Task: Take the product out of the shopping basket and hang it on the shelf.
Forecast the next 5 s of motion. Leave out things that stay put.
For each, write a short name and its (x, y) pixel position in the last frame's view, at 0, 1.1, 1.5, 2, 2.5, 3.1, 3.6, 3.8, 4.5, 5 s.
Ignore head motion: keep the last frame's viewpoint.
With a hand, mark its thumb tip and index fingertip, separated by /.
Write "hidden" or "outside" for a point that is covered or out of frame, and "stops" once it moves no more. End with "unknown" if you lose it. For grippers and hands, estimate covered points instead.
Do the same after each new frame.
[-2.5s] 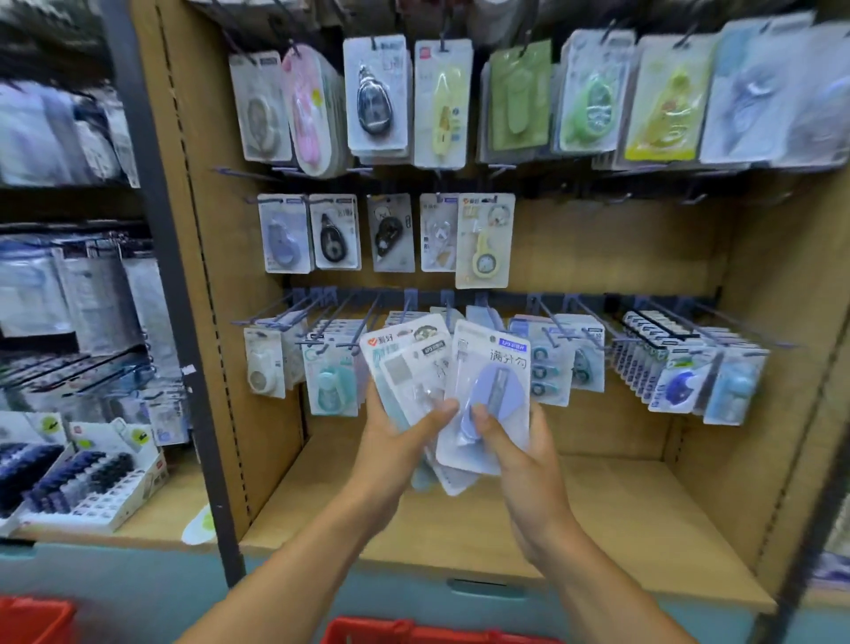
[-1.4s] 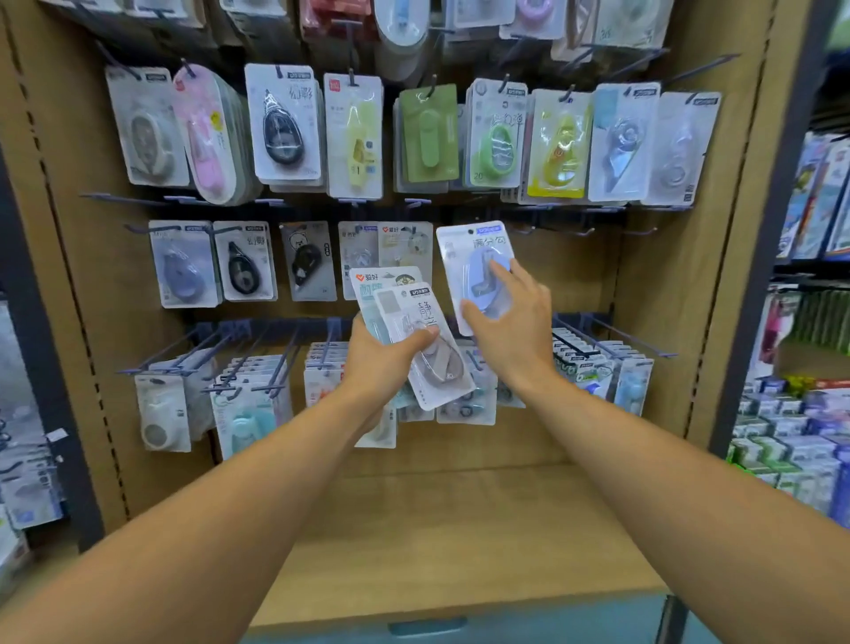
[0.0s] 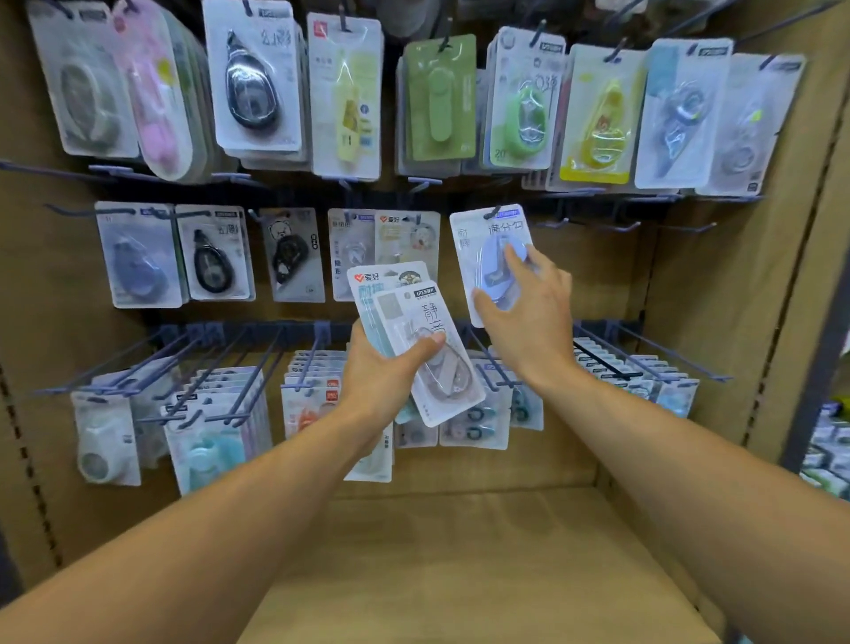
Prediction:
lavender-blue correction tape pack: (493, 262) (465, 250) stops
grey correction tape on white card: (430, 353) (424, 363) (441, 344) (431, 335) (571, 265) (552, 266) (525, 261) stops
teal correction tape pack: (375, 312) (356, 344) (373, 345) (356, 365) (444, 350) (449, 351) (418, 358) (432, 358) (450, 347) (422, 334)
teal correction tape pack: hidden hidden hidden (295, 318) (380, 298) (390, 297) (361, 309) (371, 310) (377, 329) (338, 364)
left hand: (448, 331)/(401, 305) (425, 337)/(403, 323) (414, 342)/(392, 328) (368, 336)/(344, 331) (445, 326)/(418, 311) (449, 330)/(425, 316) (416, 338)/(390, 322) (432, 338)/(405, 326) (422, 336)/(413, 334) (348, 360)/(332, 350)
right hand: (479, 288)/(514, 240) (398, 404)/(433, 321) (420, 388)/(448, 320) (430, 376)/(435, 323) (562, 302)/(575, 258) (545, 293)/(549, 255) (518, 277)/(532, 245) (503, 286)/(506, 263) (429, 388)/(456, 325) (413, 374)/(430, 315)

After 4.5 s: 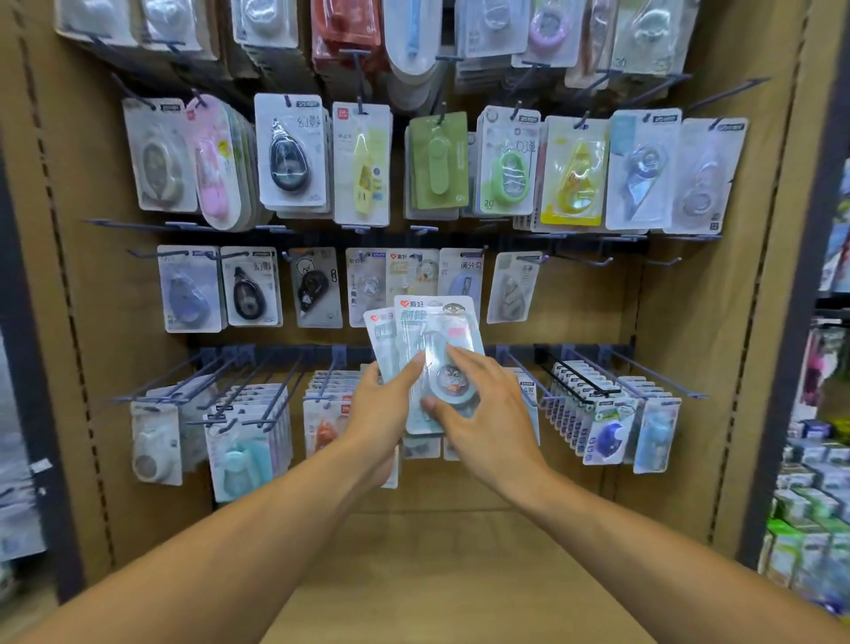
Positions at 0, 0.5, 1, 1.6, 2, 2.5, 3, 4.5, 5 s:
teal correction tape pack: (441, 361) (419, 352) (420, 306) (412, 295) (402, 294) (405, 256) hidden hidden hidden
teal correction tape pack: (384, 348) (351, 377) (349, 368) (339, 376) (348, 382) (403, 331) (421, 309) (413, 308) (413, 308)
left hand: (420, 353)/(414, 352) (360, 374)/(347, 365) (348, 364)/(335, 352) (338, 374)/(327, 360) (347, 382)/(335, 363) (398, 343)/(385, 325) (417, 329)/(393, 299) (365, 472)/(376, 440) outside
right hand: (425, 396)/(448, 344) (413, 386)/(429, 337) (407, 339)/(431, 295) (402, 318)/(418, 286) (410, 320)/(421, 300) (413, 358)/(438, 322) (431, 323)/(457, 295) (397, 434)/(387, 406) outside

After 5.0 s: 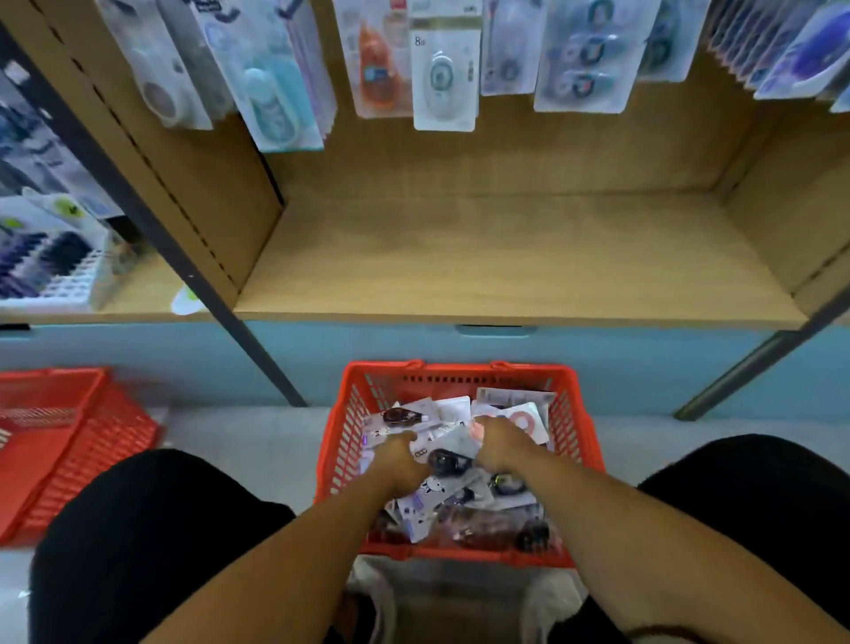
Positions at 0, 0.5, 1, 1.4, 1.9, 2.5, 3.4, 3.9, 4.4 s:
black correction tape on grey rabbit card: (425, 502) (427, 471) (430, 476) (440, 479) (436, 375) (424, 263) (422, 280) (447, 325) (442, 344)
black correction tape on grey cat card: (445, 459) hidden hidden hidden (444, 496) stops
left hand: (432, 470)/(413, 438) (422, 497)/(402, 467) (425, 522)/(415, 494) (445, 521)/(424, 489) (425, 394)/(413, 382) (386, 268)/(397, 250) (432, 312)/(412, 282) (445, 356)/(432, 323) (439, 374)/(426, 340)
right hand: (475, 458)/(475, 422) (468, 496)/(427, 442) (467, 506)/(436, 449) (455, 519)/(442, 447) (416, 411)/(429, 366) (393, 282)/(419, 198) (498, 325)/(488, 304) (526, 445)/(505, 431) (535, 460)/(532, 458)

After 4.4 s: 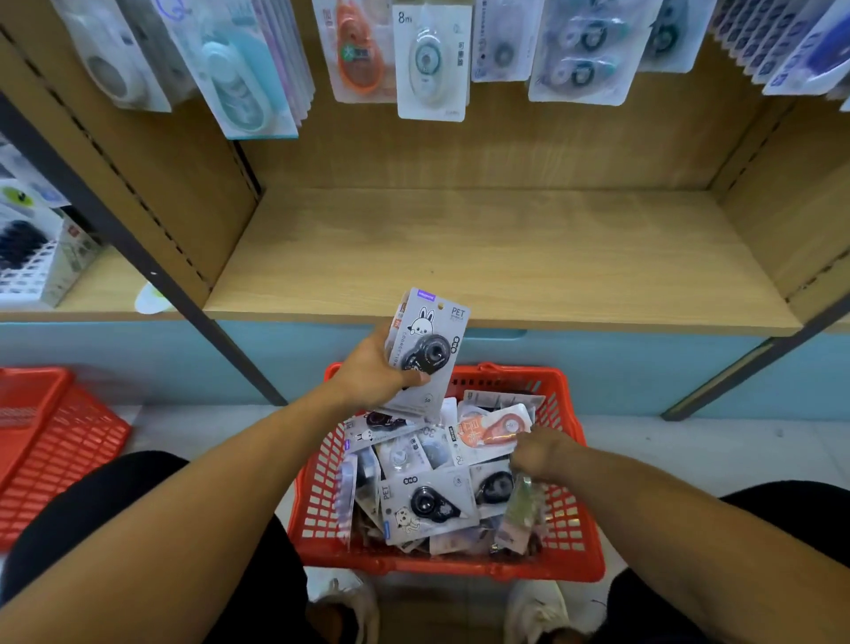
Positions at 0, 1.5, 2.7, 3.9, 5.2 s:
black correction tape on grey rabbit card: (428, 352) (353, 341) (387, 339) (367, 301) (378, 166)
green correction tape pack: (521, 513) (365, 395) (389, 396) (380, 360) (392, 213)
black correction tape on grey cat card: (428, 503) (427, 505) (492, 440) (443, 449) (489, 194)
pink-orange correction tape pack: (493, 430) (493, 430) (493, 430) (438, 420) (434, 101)
black correction tape on white card: (494, 487) (494, 487) (494, 487) hidden (422, 197)
left hand: (424, 382)/(411, 345) (382, 405)/(357, 380) (402, 411)/(387, 384) (399, 374)/(373, 349) (449, 194)/(446, 213)
right hand: (523, 467)/(520, 464) (420, 492)/(420, 446) (509, 466)/(494, 409) (472, 471)/(444, 414) (453, 202)/(477, 187)

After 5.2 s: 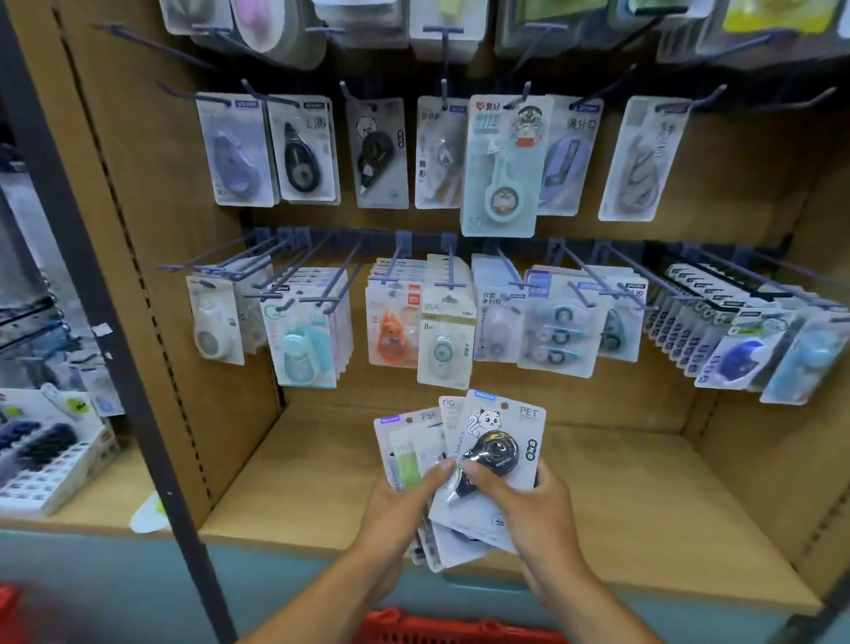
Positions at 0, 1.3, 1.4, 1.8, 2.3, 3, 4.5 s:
black correction tape on grey rabbit card: (400, 428) (394, 402) (386, 399) (386, 394) (418, 358) (486, 196) (393, 244)
green correction tape pack: (408, 467) (393, 451) (383, 450) (390, 449) (412, 427) (469, 275) (391, 315)
black correction tape on grey cat card: (490, 465) (496, 457) (497, 452) (479, 450) (502, 418) (629, 130) (563, 150)
pink-orange correction tape pack: (452, 418) (457, 429) (451, 428) (449, 467) (491, 402) (557, 299) (493, 308)
black correction tape on white card: (433, 451) (418, 445) (410, 441) (421, 449) (443, 428) (509, 278) (429, 302)
left hand: (457, 460)/(453, 468) (452, 452)/(424, 436) (439, 448)/(415, 429) (446, 463)/(404, 428) (469, 449)/(404, 368) (548, 303)/(451, 217) (456, 318)/(415, 281)
right hand: (461, 469)/(480, 451) (484, 443)/(483, 433) (484, 440)/(492, 430) (480, 449)/(498, 409) (482, 447)/(525, 389) (606, 159)/(661, 103) (587, 185)/(591, 166)

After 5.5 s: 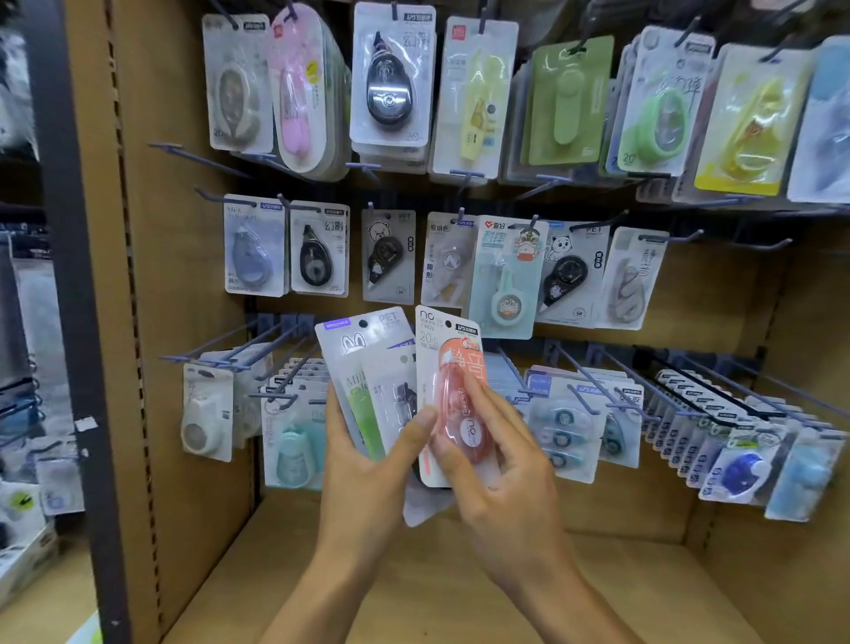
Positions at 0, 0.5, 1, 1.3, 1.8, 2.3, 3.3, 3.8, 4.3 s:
black correction tape on grey rabbit card: (361, 340) (335, 338) (333, 323) (403, 335) (426, 347) (439, 348) (425, 350) (423, 361) (398, 349)
green correction tape pack: (364, 409) (335, 410) (328, 402) (381, 415) (404, 427) (417, 429) (407, 429) (412, 438) (381, 434)
pink-orange correction tape pack: (456, 397) (458, 377) (475, 291) (582, 278) (596, 291) (622, 269) (565, 274) stops
black correction tape on white card: (398, 400) (395, 428) (390, 426) (441, 454) (463, 468) (474, 467) (468, 460) (475, 451) (448, 450)
left hand: (447, 406)/(377, 364) (405, 415)/(353, 364) (397, 410)/(335, 349) (450, 445)/(388, 360) (488, 467)/(399, 364) (493, 465)/(418, 374) (478, 456)/(423, 376) (478, 452)/(433, 391) (430, 447)/(371, 375)
right hand: (434, 435)/(457, 370) (445, 416)/(458, 356) (460, 332)/(479, 277) (558, 316)/(588, 267) (576, 322)/(601, 272) (598, 304)/(630, 257) (540, 365)/(547, 336) (463, 513)/(505, 442) (421, 513)/(455, 435)

